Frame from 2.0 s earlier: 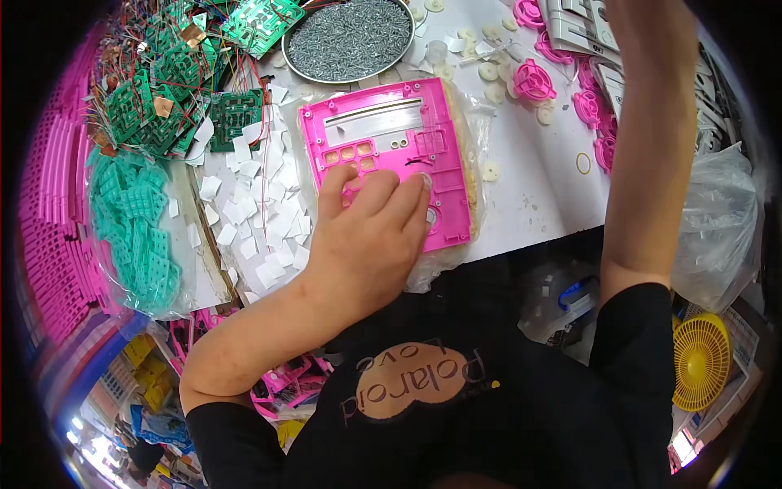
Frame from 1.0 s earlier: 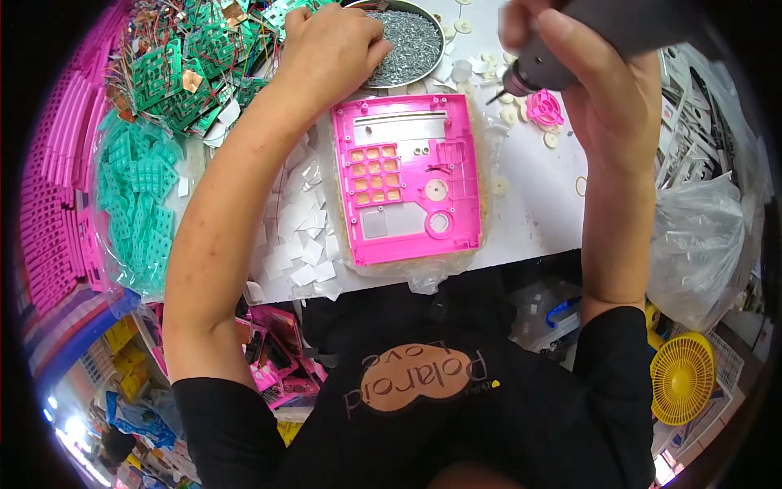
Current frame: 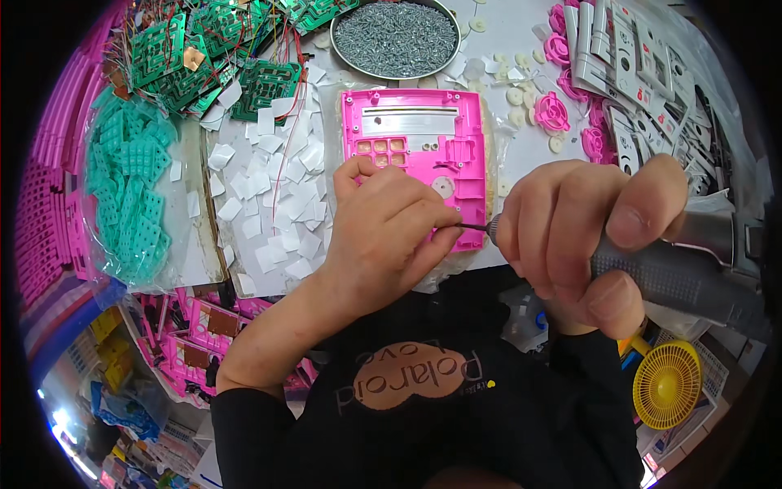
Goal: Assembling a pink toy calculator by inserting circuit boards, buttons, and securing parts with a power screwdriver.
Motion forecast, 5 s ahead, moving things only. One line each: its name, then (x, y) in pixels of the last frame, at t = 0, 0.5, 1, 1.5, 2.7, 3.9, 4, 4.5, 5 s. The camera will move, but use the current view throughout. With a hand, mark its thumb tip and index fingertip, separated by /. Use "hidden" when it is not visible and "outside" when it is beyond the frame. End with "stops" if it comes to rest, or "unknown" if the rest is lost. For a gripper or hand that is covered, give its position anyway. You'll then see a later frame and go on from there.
dark gray power screwdriver: (654, 269) (606, 218) (654, 139) hidden hidden hidden hidden hidden hidden
teal rubber keypad: hidden hidden hidden (179, 170) (386, 162) (378, 163) (371, 155) (381, 169) (381, 169)
brown-backed circuit board with wires: hidden hidden hidden hidden hidden (141, 128) (171, 145) (208, 60) outside
pink toy calculator casing: (415, 159) (413, 154) (411, 178) stops
left hand: (447, 232)/(451, 224) (451, 229)/(437, 186) (194, 159)/(177, 145) (191, 186)/(177, 168) (234, 136)/(224, 124) (122, 102)/(119, 103) (133, 111)/(132, 112) (165, 38)/(162, 47) unknown
right hand: (591, 319)/(641, 226) (462, 202)/(492, 170) (683, 159)/(658, 64) (586, 149)/(656, 86) (412, 271)/(377, 184) (348, 174)/(345, 144) (352, 175)/(350, 147) (277, 128)/(279, 64) outside

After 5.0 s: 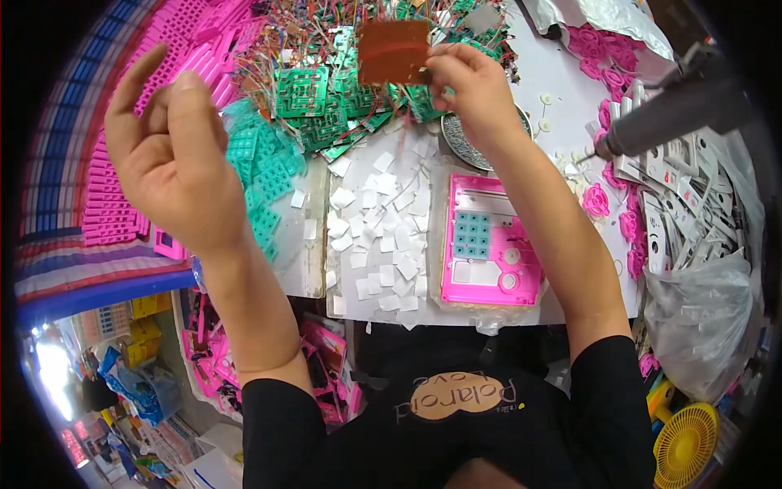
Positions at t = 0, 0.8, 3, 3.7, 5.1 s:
brown-backed circuit board with wires: (393, 51) (396, 83) (274, 65) (330, 196) (329, 229)
left hand: (241, 60)/(234, 45) (342, 91)/(326, 84) (280, 75)/(288, 72) (314, 214)/(346, 192) (310, 257)/(310, 209)
right hand: (419, 65)/(418, 60) (428, 67)/(420, 70) (404, 114)/(396, 105) (422, 174)/(408, 197) (624, 354)/(586, 318)

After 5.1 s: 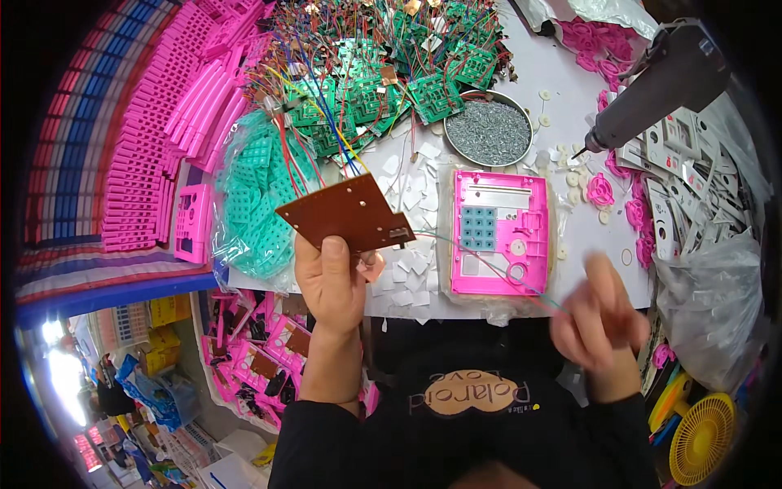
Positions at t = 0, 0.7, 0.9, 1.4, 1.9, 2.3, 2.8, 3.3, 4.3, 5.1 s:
dark gray power screwdriver: (660, 88) (660, 88) (660, 88) (660, 88) (660, 88) (660, 88) (660, 88) (660, 88) hidden (562, 204)
brown-backed circuit board with wires: (345, 215) (470, 294) (475, 306) (497, 243) (488, 229) (476, 223) (483, 227) (469, 230) (481, 223) (479, 223)
left hand: (327, 246)/(327, 201) (456, 309)/(475, 293) (454, 314)/(472, 294) (480, 318)/(485, 305) (444, 318)/(444, 272) (473, 302)/(473, 247) (464, 293)/(477, 242) (464, 134)/(463, 126) (487, 241)/(484, 231) (492, 265)/(482, 258)
right hand: (634, 336)/(594, 300) (538, 319)/(497, 287) (546, 316)/(520, 275) (500, 238)/(503, 232) (487, 221)/(494, 190) (505, 252)/(495, 209) (504, 276)/(489, 230) (497, 274)/(481, 232) unknown

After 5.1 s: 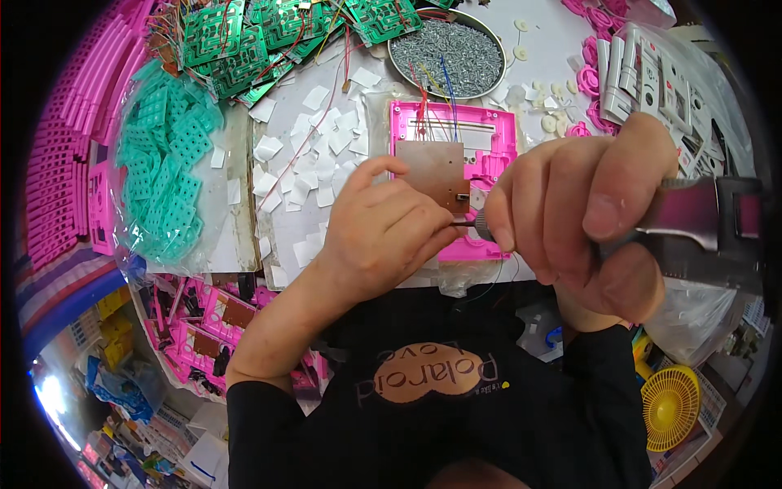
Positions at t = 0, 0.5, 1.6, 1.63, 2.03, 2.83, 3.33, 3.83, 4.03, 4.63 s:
dark gray power screwdriver: (666, 230) (645, 156) (679, 210) (681, 213) (645, 163) (576, 233) (592, 239) (596, 241) (580, 237) (594, 208)
left hand: (449, 228)/(438, 220) (425, 213)/(423, 205) (448, 207)/(439, 196) (448, 206)/(439, 195) (409, 50)/(398, 44) (410, 33)/(392, 39) (405, 209)/(410, 193) (404, 217)/(414, 199) (404, 217)/(413, 200) (414, 215)/(415, 202)
right hand: (656, 299)/(623, 210) (568, 162)/(549, 117) unknown

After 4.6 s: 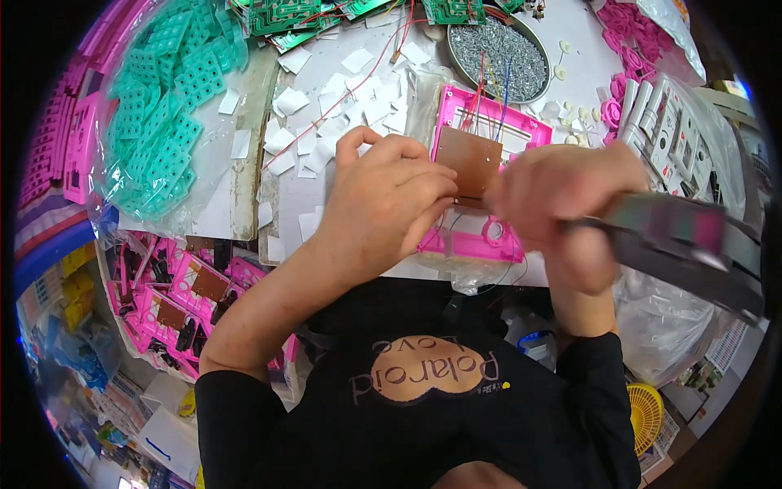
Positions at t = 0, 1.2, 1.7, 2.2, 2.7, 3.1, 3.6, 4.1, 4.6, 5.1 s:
dark gray power screwdriver: (641, 238) (629, 111) (690, 127) stops
left hand: (440, 205)/(448, 192) (414, 249)/(404, 229) (385, 162)/(393, 127) (423, 226)/(421, 213) (435, 231)/(430, 218) (431, 239)/(434, 220) (430, 226)/(437, 211) (426, 222)/(426, 216) (448, 225)/(449, 216) (458, 202)/(457, 199)
right hand: (583, 269)/(579, 216) (539, 118)/(523, 87) (492, 231)/(490, 214) (456, 219)/(458, 205) (455, 223)/(458, 208) (456, 225)/(463, 211) (458, 225)/(471, 214) (467, 211)/(476, 202) (474, 228)/(472, 210) (457, 232)/(468, 220)

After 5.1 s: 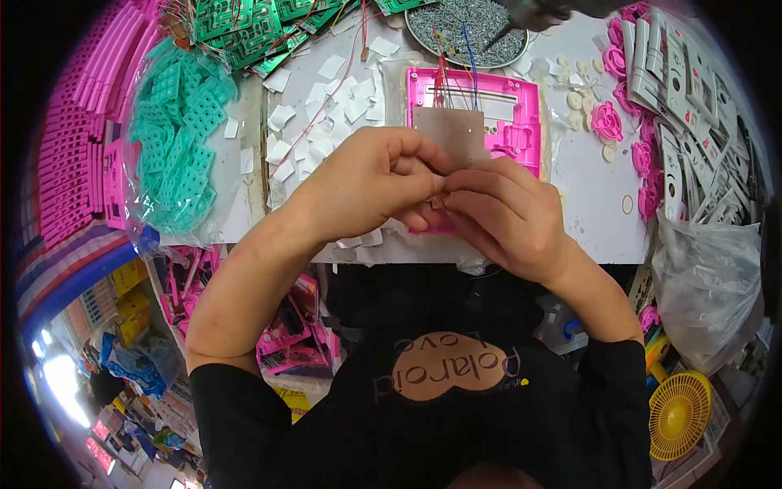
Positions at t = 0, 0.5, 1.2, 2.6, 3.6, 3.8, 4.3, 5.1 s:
left hand: (442, 180)/(447, 177) (430, 189)/(438, 172) (431, 186)/(433, 171) (379, 133)/(384, 133) (444, 225)/(460, 210) (431, 232)/(441, 219) (455, 235)/(467, 226) (471, 203)/(500, 172)
right hand: (451, 210)/(451, 195) (453, 217)/(438, 198) (459, 220)/(443, 200) (467, 241)/(428, 188) (521, 239)/(521, 228) (527, 222)/(532, 211) (521, 242)/(526, 228) (526, 239)/(526, 226)

